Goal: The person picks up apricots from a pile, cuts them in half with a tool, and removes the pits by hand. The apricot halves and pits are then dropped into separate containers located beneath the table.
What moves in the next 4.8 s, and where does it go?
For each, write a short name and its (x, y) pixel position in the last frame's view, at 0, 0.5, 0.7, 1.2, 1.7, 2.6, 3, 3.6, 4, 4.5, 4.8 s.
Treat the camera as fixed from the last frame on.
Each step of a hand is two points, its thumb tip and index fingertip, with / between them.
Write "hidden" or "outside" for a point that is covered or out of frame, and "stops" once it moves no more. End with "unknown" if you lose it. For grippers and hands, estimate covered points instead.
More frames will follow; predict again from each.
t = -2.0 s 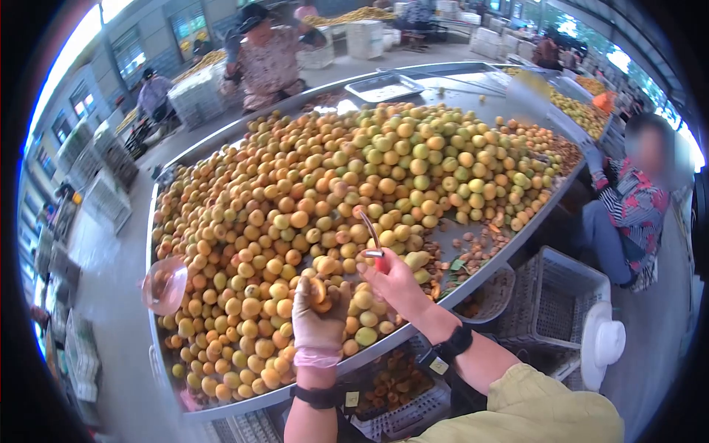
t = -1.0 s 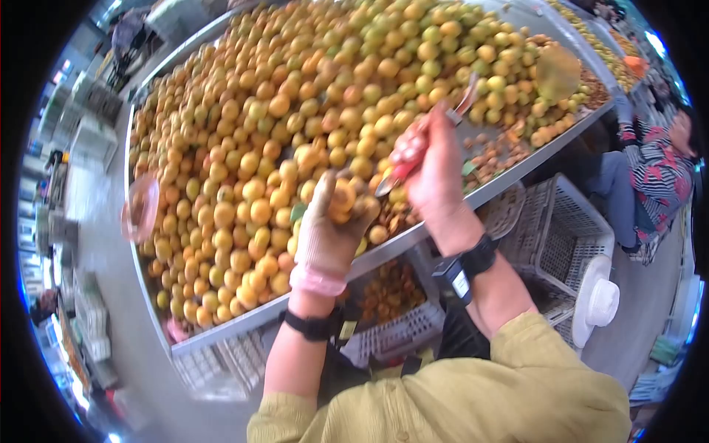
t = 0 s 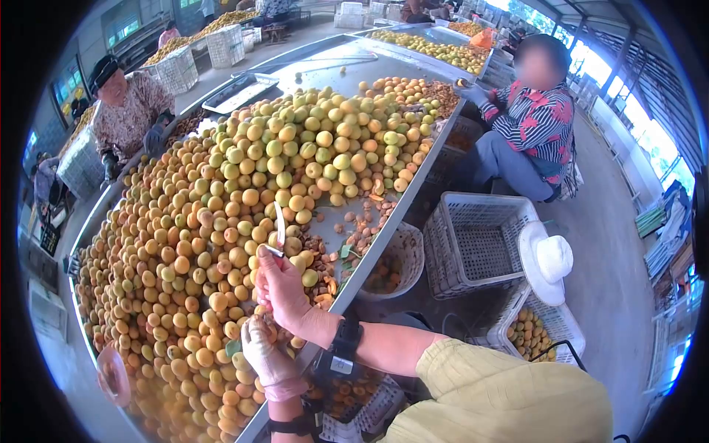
curved pitting knife with red handle: (275, 250) (275, 257) (273, 257) (289, 246) (288, 208) (314, 235) (287, 270) (331, 200) (292, 254) (289, 236) (300, 230)
left hand: (254, 320)/(263, 320) (256, 317)/(266, 319) (248, 317)/(260, 318) (255, 314)/(262, 309) (328, 352)/(328, 342) (361, 393)/(347, 371) (358, 382)/(349, 359) (326, 354)/(324, 335) (270, 321)/(281, 307) (278, 313)/(268, 301) (338, 323)/(322, 311)
right hand: (255, 254)/(256, 276) (263, 251)/(268, 276) (264, 251)/(267, 276) (281, 235)/(276, 245) (273, 213)/(276, 220) (305, 244)/(306, 234) (289, 276)/(284, 255) (316, 217)/(319, 217) (291, 252)/(299, 242) (296, 248)/(300, 243) (306, 239)/(310, 236)

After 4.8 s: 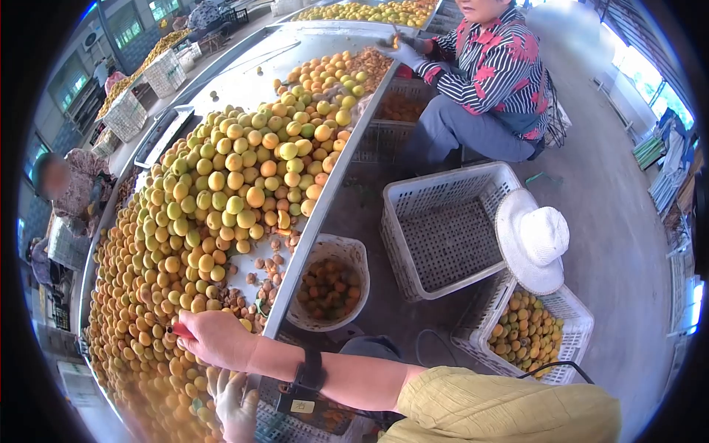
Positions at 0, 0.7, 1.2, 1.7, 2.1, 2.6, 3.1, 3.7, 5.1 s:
curved pitting knife with red handle: (175, 329) (190, 333) (183, 329) (178, 337) (164, 377) (184, 413) (187, 415) (183, 401) (183, 409)
yellow-orange apricot: hidden hidden hidden hidden (165, 406) (165, 422) (164, 422) (169, 407) (163, 411)
left hand: (252, 391)/(240, 378) (233, 412)/(217, 401) (204, 431)/(198, 422) (177, 366)/(169, 365) (149, 408)/(156, 393) (144, 426)/(152, 404) (144, 428)/(150, 407) (159, 412)/(164, 391) (156, 416)/(163, 396)
right hand: (182, 337)/(189, 328) (197, 340)/(206, 331) (187, 343)/(191, 330) (181, 351)/(187, 338) (169, 386)/(176, 386) (187, 424)/(195, 415) (189, 425)/(195, 417) (186, 411)/(196, 404) (188, 418)/(192, 407)

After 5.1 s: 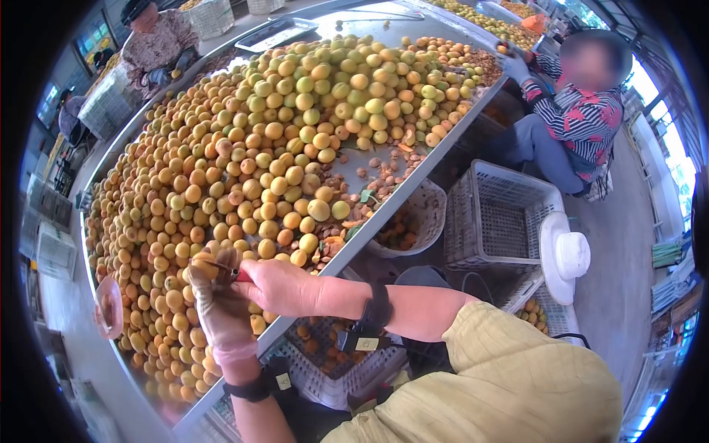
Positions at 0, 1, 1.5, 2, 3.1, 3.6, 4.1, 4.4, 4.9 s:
curved pitting knife with red handle: (236, 272) (240, 237) (228, 248) (224, 248) (260, 193) (277, 182) (297, 185) (273, 182) (298, 203)
yellow-orange apricot: (206, 266) (193, 265) hidden hidden (230, 264) (267, 264) (262, 263) (267, 260) (275, 255)
left hand: (194, 268)/(214, 249) (184, 272)/(193, 254) (204, 263)/(216, 255) (222, 259)/(227, 271) (219, 258)/(231, 248) (248, 252)/(266, 246) (267, 251)/(266, 246) (256, 249)/(266, 245) (279, 246)/(272, 237)
right hand: (239, 285)/(247, 275) (232, 255)/(237, 260) (216, 267)/(228, 261) (226, 251)/(225, 274) (241, 215)/(247, 222) (258, 182)/(265, 210) (290, 176)/(285, 202) (260, 181)/(268, 210) (306, 175)/(295, 193)

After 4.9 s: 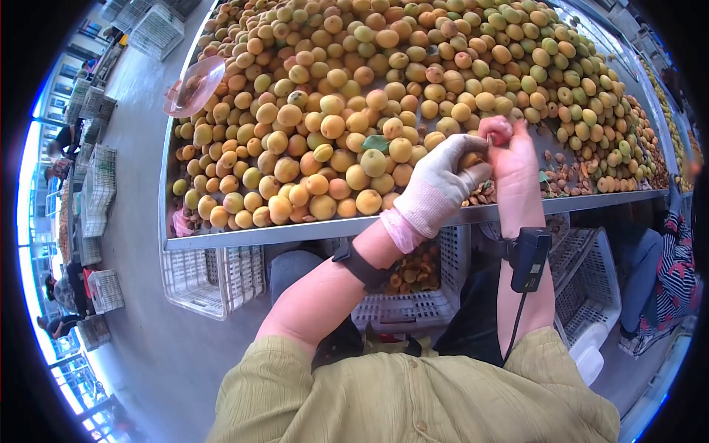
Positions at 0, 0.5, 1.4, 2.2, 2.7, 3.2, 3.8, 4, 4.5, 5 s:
curved pitting knife with red handle: (498, 133) (528, 99) (513, 118) (488, 108) (498, 104) (466, 131) (446, 137) (448, 132) (424, 136) (430, 134)
yellow-orange apricot: (470, 162) (437, 152) (473, 277) hidden hidden hidden hidden hidden hidden hidden
orange apricot: hidden hidden hidden (445, 134) (431, 122) (411, 114) (394, 106) (404, 108) (393, 108) (407, 106)
left hand: (484, 158)/(480, 143) (422, 108)/(443, 135) (483, 291)/(497, 261) (456, 156)/(444, 116) (449, 139)/(429, 103) (429, 124)/(418, 98) (412, 117)/(396, 89) (414, 113)/(407, 91) (388, 103)/(395, 93) (403, 100)/(422, 95)
right hand: (521, 118)/(508, 125) (507, 105)/(505, 109) (503, 137)/(514, 129) (461, 136)/(454, 127) (469, 119)/(466, 122) (464, 138)/(462, 143) (437, 150)/(448, 153) (436, 145)/(451, 149) (422, 149)/(421, 153) (423, 149)/(427, 148)

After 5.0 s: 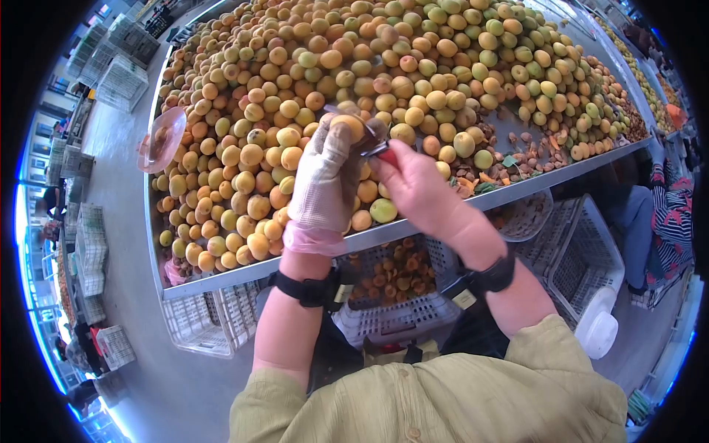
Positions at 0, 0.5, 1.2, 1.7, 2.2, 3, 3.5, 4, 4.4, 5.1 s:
curved pitting knife with red handle: (378, 148) (375, 147) (369, 150) (405, 109) (374, 127) (381, 125) (401, 122) (368, 139) (384, 131) (380, 131)
orange apricot: (347, 128) (340, 124) (352, 124) (382, 130) hidden hidden (377, 156) hidden hidden (341, 156)
left hand: (339, 125)/(361, 113) (328, 120)/(348, 113) (328, 124)/(362, 117) (368, 128)/(376, 117) (329, 122)/(348, 121) (379, 133)/(372, 152) (345, 118)/(366, 128) (327, 134)/(348, 132) (358, 126)/(367, 136) (309, 117)/(341, 135)
right hand: (372, 166)/(378, 162) (370, 163)/(378, 163) (361, 167)/(377, 160) (397, 115)/(393, 127) (351, 140)/(369, 137) (373, 136)/(354, 150) (383, 128)/(380, 141) (352, 151)/(372, 155) (373, 130)/(358, 152) (368, 138)/(358, 158)

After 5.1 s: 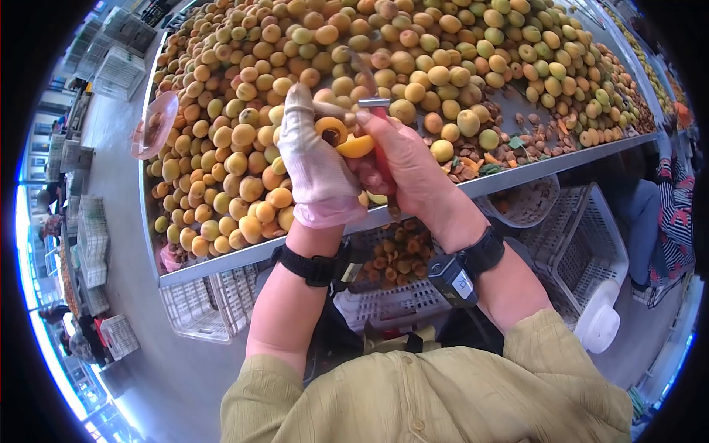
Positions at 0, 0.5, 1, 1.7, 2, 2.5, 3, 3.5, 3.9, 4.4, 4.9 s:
curved pitting knife with red handle: (374, 104) (388, 145) (485, 66) (397, 104) (383, 103) (474, 70) (412, 75) (442, 62) (421, 61) (428, 94) (409, 92)
orange apricot: (331, 132) (320, 125) (395, 142) (395, 144) (395, 145) (395, 147) (388, 142) (381, 137) (375, 133) (380, 138) hidden
cut apricot half: (356, 146) (372, 247) hidden hidden hidden hidden hidden hidden hidden hidden hidden
left hand: (296, 90)/(331, 109) (280, 101)/(331, 96) (381, 115)/(402, 126) (400, 130)/(401, 131) (406, 130)/(400, 129) (369, 113)/(395, 123) (381, 117)/(399, 126) (390, 121)/(401, 134) (356, 101)/(392, 110) (374, 113)/(401, 122) (441, 166)/(442, 145)
right hand: (361, 112)/(351, 134) (373, 163)/(367, 167) (462, 57)/(447, 80) (363, 101)/(388, 110) (356, 104)/(379, 112) (452, 56)/(440, 88) (395, 67)/(400, 93) (423, 56)/(419, 86) (408, 70)/(413, 87) (412, 105)/(434, 99) (412, 98)/(391, 106)

